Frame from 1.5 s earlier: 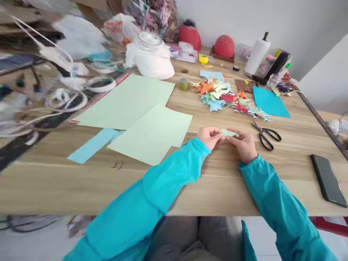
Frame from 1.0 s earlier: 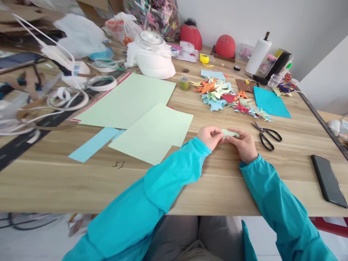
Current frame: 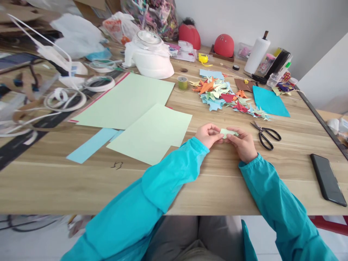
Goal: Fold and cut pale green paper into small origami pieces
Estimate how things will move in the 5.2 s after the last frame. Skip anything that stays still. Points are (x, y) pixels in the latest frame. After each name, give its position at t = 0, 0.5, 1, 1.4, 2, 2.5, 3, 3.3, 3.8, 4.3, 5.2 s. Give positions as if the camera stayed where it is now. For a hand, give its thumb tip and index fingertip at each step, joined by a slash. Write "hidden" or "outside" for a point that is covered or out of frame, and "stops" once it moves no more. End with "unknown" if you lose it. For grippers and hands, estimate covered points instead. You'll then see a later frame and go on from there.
pale green origami airplane: (228, 133) (228, 133) (229, 132) (228, 133) (229, 134) (229, 134) (229, 132) (230, 133) (219, 119) (228, 125) (220, 126)
left hand: (228, 136)/(220, 131) (227, 135)/(220, 132) (230, 135)/(221, 131) (229, 137)/(221, 132) (230, 140)/(222, 133) (227, 138)/(222, 131) (217, 133)/(221, 127) (222, 136)/(225, 137) (217, 125)/(212, 124) (229, 136)/(223, 136) (229, 133)/(227, 131)
right hand: (227, 136)/(227, 128) (226, 137)/(228, 128) (226, 137)/(227, 129) (225, 138)/(227, 129) (225, 139)/(227, 130) (228, 138)/(229, 129) (229, 136)/(230, 128) (228, 136)/(228, 128) (232, 132)/(249, 114) (233, 131)/(234, 127) (230, 134)/(229, 129)

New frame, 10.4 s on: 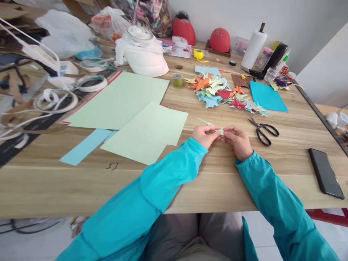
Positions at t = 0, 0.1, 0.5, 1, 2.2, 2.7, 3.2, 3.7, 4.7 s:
pale green origami airplane: (218, 130) (218, 130) (219, 130) (219, 130) (219, 130) (218, 130) (219, 129) (222, 127) (228, 127)
left hand: (223, 133)/(222, 128) (222, 132)/(222, 128) (222, 133)/(222, 129) (225, 133)/(222, 128) (225, 134)/(222, 128) (223, 134)/(222, 128) (225, 132)/(223, 126) (211, 124)/(212, 122) (219, 130)/(219, 129)
right hand: (224, 132)/(225, 131) (224, 133)/(225, 131) (220, 134)/(223, 131) (222, 134)/(223, 130) (223, 133)/(222, 130) (224, 133)/(222, 130) (224, 132)/(223, 130) (232, 129)/(231, 126) (222, 130)/(220, 134)

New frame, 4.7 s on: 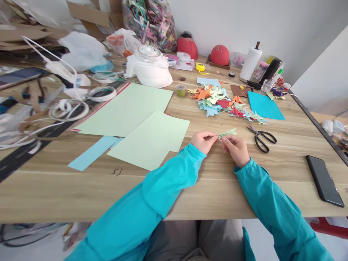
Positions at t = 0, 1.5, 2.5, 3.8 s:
pale green origami airplane: (227, 134) (235, 141) (239, 144) (225, 153)
left hand: (219, 137)/(219, 136) (227, 143)/(222, 140) (231, 143)/(224, 150) (225, 145)/(229, 143)
right hand: (222, 137)/(220, 141) (225, 147)/(228, 142) (237, 148)/(237, 147) (222, 154)/(222, 157)

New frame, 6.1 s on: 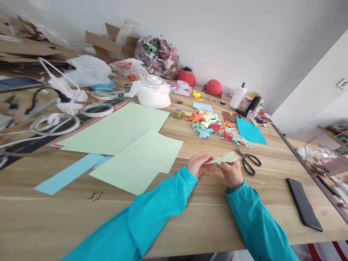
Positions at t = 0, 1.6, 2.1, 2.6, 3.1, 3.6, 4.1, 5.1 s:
pale green origami airplane: (226, 159) (209, 124) stops
small pale green paper rectangle: (169, 155) (169, 155) (169, 155) (169, 155) (170, 145) (194, 145) (205, 149) (210, 155)
left hand: (212, 155)/(212, 159) (195, 145)/(199, 144) (199, 146)/(200, 146) (186, 160)/(183, 156) (172, 158)/(168, 154) (186, 153)/(191, 150) (208, 157)/(212, 158) (203, 162)/(209, 161)
right hand: (218, 163)/(220, 159) (211, 134)/(210, 136) (222, 153)/(221, 155) (222, 153)/(219, 154) (222, 154)/(219, 154) (220, 155)/(218, 152) (222, 164)/(216, 152) (225, 160)/(219, 157)

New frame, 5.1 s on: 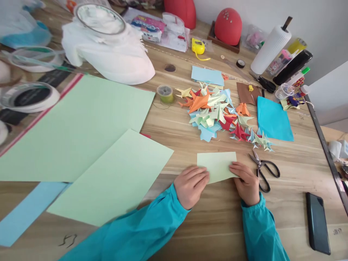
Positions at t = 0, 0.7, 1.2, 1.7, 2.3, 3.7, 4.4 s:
left hand: (207, 181)/(215, 180) (199, 179)/(206, 169) (204, 180)/(209, 178) (209, 192)/(217, 182) (213, 192)/(217, 178) stops
right hand: (236, 175)/(228, 171) (224, 187)/(217, 184) (223, 191)/(220, 182) (229, 177)/(227, 180) (230, 175)/(229, 176) (223, 181)/(224, 166) (222, 180)/(224, 164)

